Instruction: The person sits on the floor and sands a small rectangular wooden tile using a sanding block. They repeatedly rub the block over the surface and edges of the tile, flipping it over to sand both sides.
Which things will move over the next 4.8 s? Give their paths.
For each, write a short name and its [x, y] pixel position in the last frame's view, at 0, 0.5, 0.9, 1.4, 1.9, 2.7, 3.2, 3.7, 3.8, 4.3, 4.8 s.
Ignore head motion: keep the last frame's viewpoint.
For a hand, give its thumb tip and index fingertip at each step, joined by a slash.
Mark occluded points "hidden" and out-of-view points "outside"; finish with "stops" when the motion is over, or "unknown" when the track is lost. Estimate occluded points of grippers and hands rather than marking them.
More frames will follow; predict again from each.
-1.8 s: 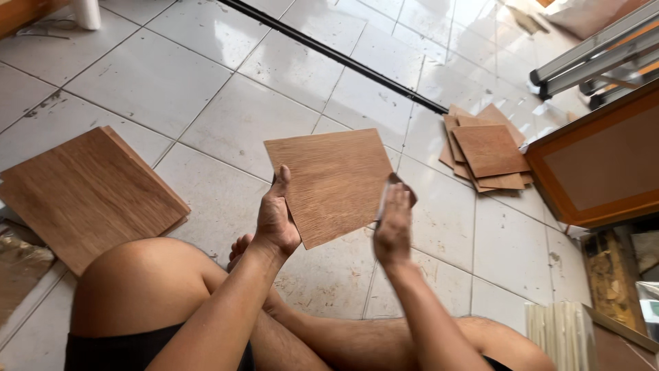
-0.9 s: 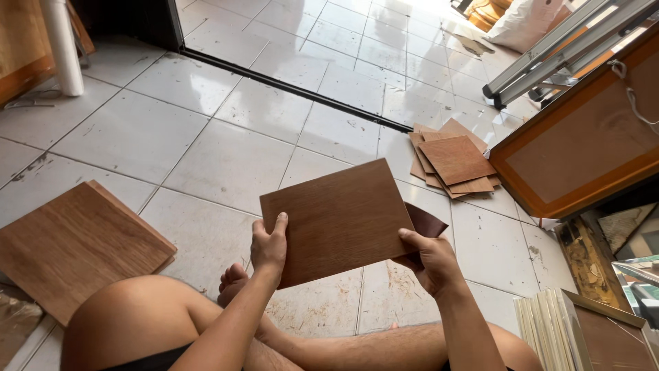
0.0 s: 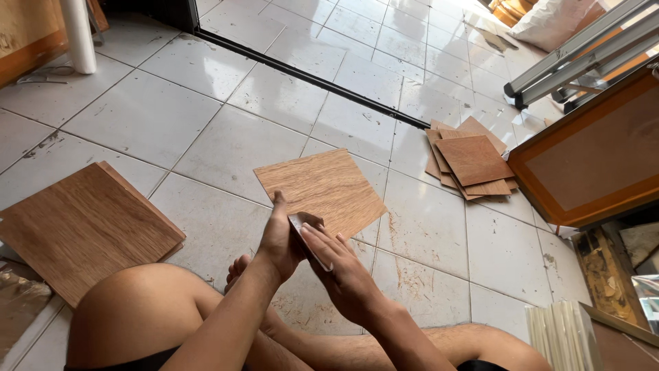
thin rectangular wooden tile: [323, 193] [331, 238] [324, 250] [322, 239] [330, 224] [357, 252] [332, 211] [355, 204] [425, 163] [472, 155] [472, 155]
folded dark sandpaper sanding block: [312, 240] [371, 260] [370, 261] [327, 274] [371, 232] [326, 206] [392, 266] [358, 283] stops
left hand: [276, 194]/[318, 225] [304, 220]/[317, 246] [312, 243]/[317, 255] [287, 222]/[316, 235] [289, 209]/[301, 215] [334, 253]/[338, 252] [302, 203]/[300, 204] [252, 209]/[272, 221] [246, 209]/[274, 222] [287, 189]/[296, 228] [143, 188]/[145, 193]
right hand: [312, 266]/[302, 236] [376, 279]/[364, 252] [370, 285]/[365, 260] [337, 301]/[319, 270] [381, 251]/[360, 228] [322, 223]/[308, 195] [398, 271]/[402, 243] [420, 231]/[411, 227] [465, 216]/[445, 208] [387, 230]/[377, 227] [178, 217]/[200, 207]

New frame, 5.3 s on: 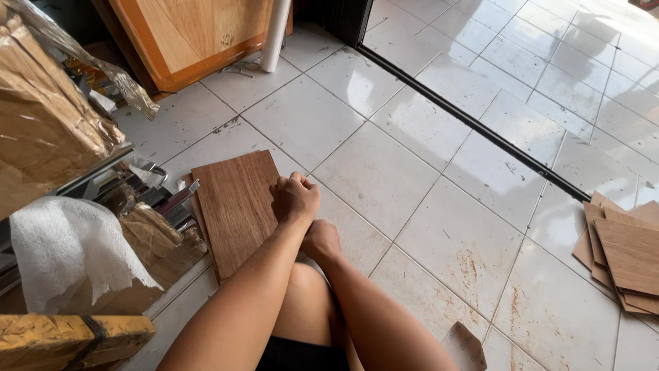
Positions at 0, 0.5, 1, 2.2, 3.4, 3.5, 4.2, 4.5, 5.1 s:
thin rectangular wooden tile: [242, 209] [391, 200] [471, 273] [438, 266] [504, 329] [507, 334] [514, 337] [511, 339] [506, 335]
folded dark sandpaper sanding block: [464, 348] [464, 348] [464, 348] [474, 330] [508, 298] [511, 302] [491, 291] [568, 309] [560, 305]
left hand: [313, 190]/[309, 191] [358, 179]/[350, 184] [459, 280]/[427, 271] [415, 274]/[393, 269] [459, 322]/[461, 316] [455, 323]/[458, 321] [472, 331]/[468, 324] [475, 332]/[471, 325] [468, 328]/[464, 321]
right hand: [289, 245]/[303, 244] [423, 246]/[419, 251] [469, 335]/[467, 363] [465, 351]/[478, 319] [485, 325]/[493, 303] [470, 323]/[490, 291] [465, 320]/[481, 273] [550, 337]/[562, 300] [545, 330]/[550, 293]

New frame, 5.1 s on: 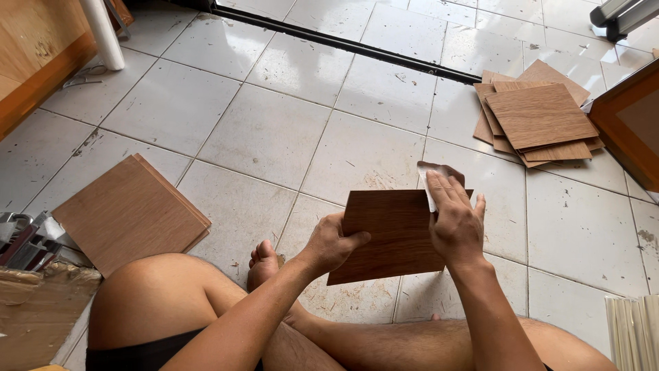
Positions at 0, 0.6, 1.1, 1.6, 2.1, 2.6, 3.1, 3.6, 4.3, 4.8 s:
thin rectangular wooden tile: [397, 233] [397, 234] [401, 235] [404, 239] [394, 238] [393, 236] [396, 236] [394, 237] [394, 237] [390, 209]
folded dark sandpaper sanding block: [442, 187] [424, 188] [355, 201] [374, 200] [451, 188] [435, 187] [378, 196] [383, 194] [382, 195] [456, 177]
left hand: [368, 242]/[366, 238] [368, 241]/[365, 238] [367, 245]/[364, 243] [367, 248]/[364, 247] [365, 246]/[364, 241] [365, 243]/[363, 240] [362, 245]/[362, 241] [362, 244]/[361, 243] [364, 245]/[362, 242] [348, 226]/[352, 229]
right hand: [438, 214]/[430, 179] [431, 212]/[415, 180] [366, 234]/[339, 204] [391, 223]/[363, 198] [448, 209]/[441, 184] [437, 215]/[424, 182] [387, 230]/[363, 194] [381, 229]/[368, 191] [382, 228]/[364, 194] [447, 210]/[436, 172]

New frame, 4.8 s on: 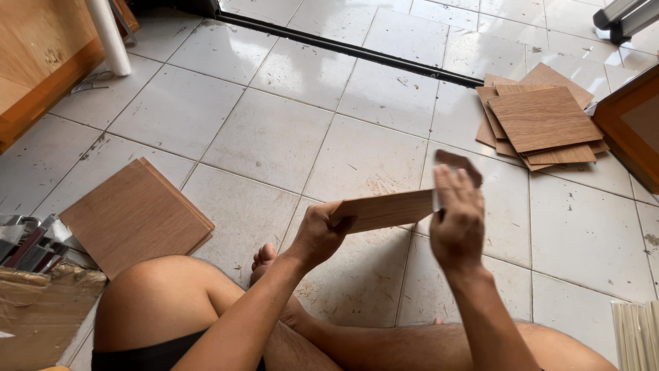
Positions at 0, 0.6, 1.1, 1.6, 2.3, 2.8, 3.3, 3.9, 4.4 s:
thin rectangular wooden tile: [391, 211] [390, 211] [394, 208] [395, 207] [396, 204] [397, 205] [390, 213] [393, 210] [355, 203]
folded dark sandpaper sanding block: [456, 179] [465, 180] [435, 180] [352, 203] [369, 195] [364, 197] [465, 182] [467, 184] [377, 216]
left hand: [349, 228]/[354, 231] [357, 225]/[373, 216] [359, 226]/[373, 215] [345, 226]/[336, 236] [357, 225]/[368, 217] [351, 222]/[356, 227] [359, 227]/[375, 215] [357, 223]/[372, 214] [338, 220]/[341, 224]
right hand: [447, 212]/[437, 174] [457, 204]/[448, 177] [433, 204]/[423, 178] [357, 235]/[338, 204] [378, 226]/[356, 196] [369, 233]/[349, 198] [461, 206]/[458, 177] [462, 204]/[458, 179] [381, 243]/[366, 216]

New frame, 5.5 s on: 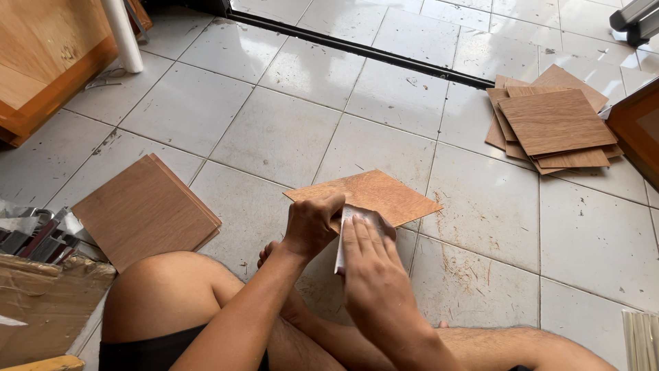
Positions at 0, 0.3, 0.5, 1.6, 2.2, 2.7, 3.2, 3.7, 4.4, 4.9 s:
thin rectangular wooden tile: [366, 202] [369, 205] [370, 206] [367, 207] [366, 206] [364, 206] [368, 209] [374, 208] [386, 206] [392, 214]
folded dark sandpaper sanding block: [360, 236] [390, 221] [371, 219] [433, 210] [429, 206] [438, 209] [451, 212] [456, 204] [388, 207] [387, 198]
left hand: [339, 215]/[331, 222] [346, 227]/[340, 227] [347, 219]/[338, 226] [350, 227]/[343, 225] [345, 224]/[341, 220] [344, 223]/[341, 219] [336, 226]/[358, 214] [345, 226]/[362, 215] [359, 222]/[360, 215] [359, 227]/[360, 223]
right hand: [359, 271]/[348, 227] [390, 258]/[378, 213] [375, 257]/[361, 209] [420, 232]/[422, 199] [411, 223]/[401, 212] [421, 225]/[414, 205] [437, 227]/[429, 211] [433, 215]/[431, 196] [376, 242]/[366, 202] [390, 227]/[375, 194]

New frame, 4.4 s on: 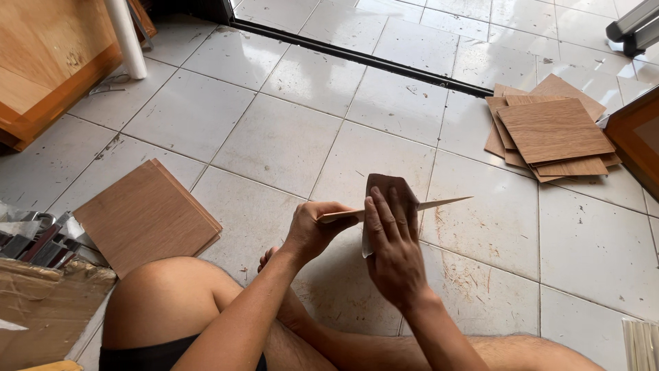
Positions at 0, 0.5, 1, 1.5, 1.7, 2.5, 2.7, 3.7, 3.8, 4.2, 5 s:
thin rectangular wooden tile: [387, 209] [393, 217] [391, 217] [390, 220] [389, 217] [389, 225] [402, 228] [368, 218] [370, 226] [394, 269] [392, 273]
folded dark sandpaper sanding block: [389, 210] [389, 202] [391, 206] [485, 191] [396, 204] [471, 186] [466, 199] [404, 152] [395, 154] [391, 195] [402, 203]
left hand: [360, 225]/[361, 218] [360, 231]/[361, 226] [353, 232]/[352, 231] [353, 232]/[351, 231] [351, 232]/[348, 233] [356, 235]/[349, 235] [365, 240]/[360, 236] [356, 218]/[360, 220] [355, 228]/[363, 224] [380, 257]/[382, 245] [379, 260]/[378, 247]
right hand: [377, 246]/[367, 205] [391, 231]/[377, 197] [393, 242]/[375, 201] [469, 229]/[481, 188] [394, 246]/[379, 198] [463, 225]/[463, 182] [467, 224]/[475, 192] [410, 191]/[396, 149] [399, 195]/[383, 150] [408, 225]/[383, 192] [408, 230]/[395, 202]

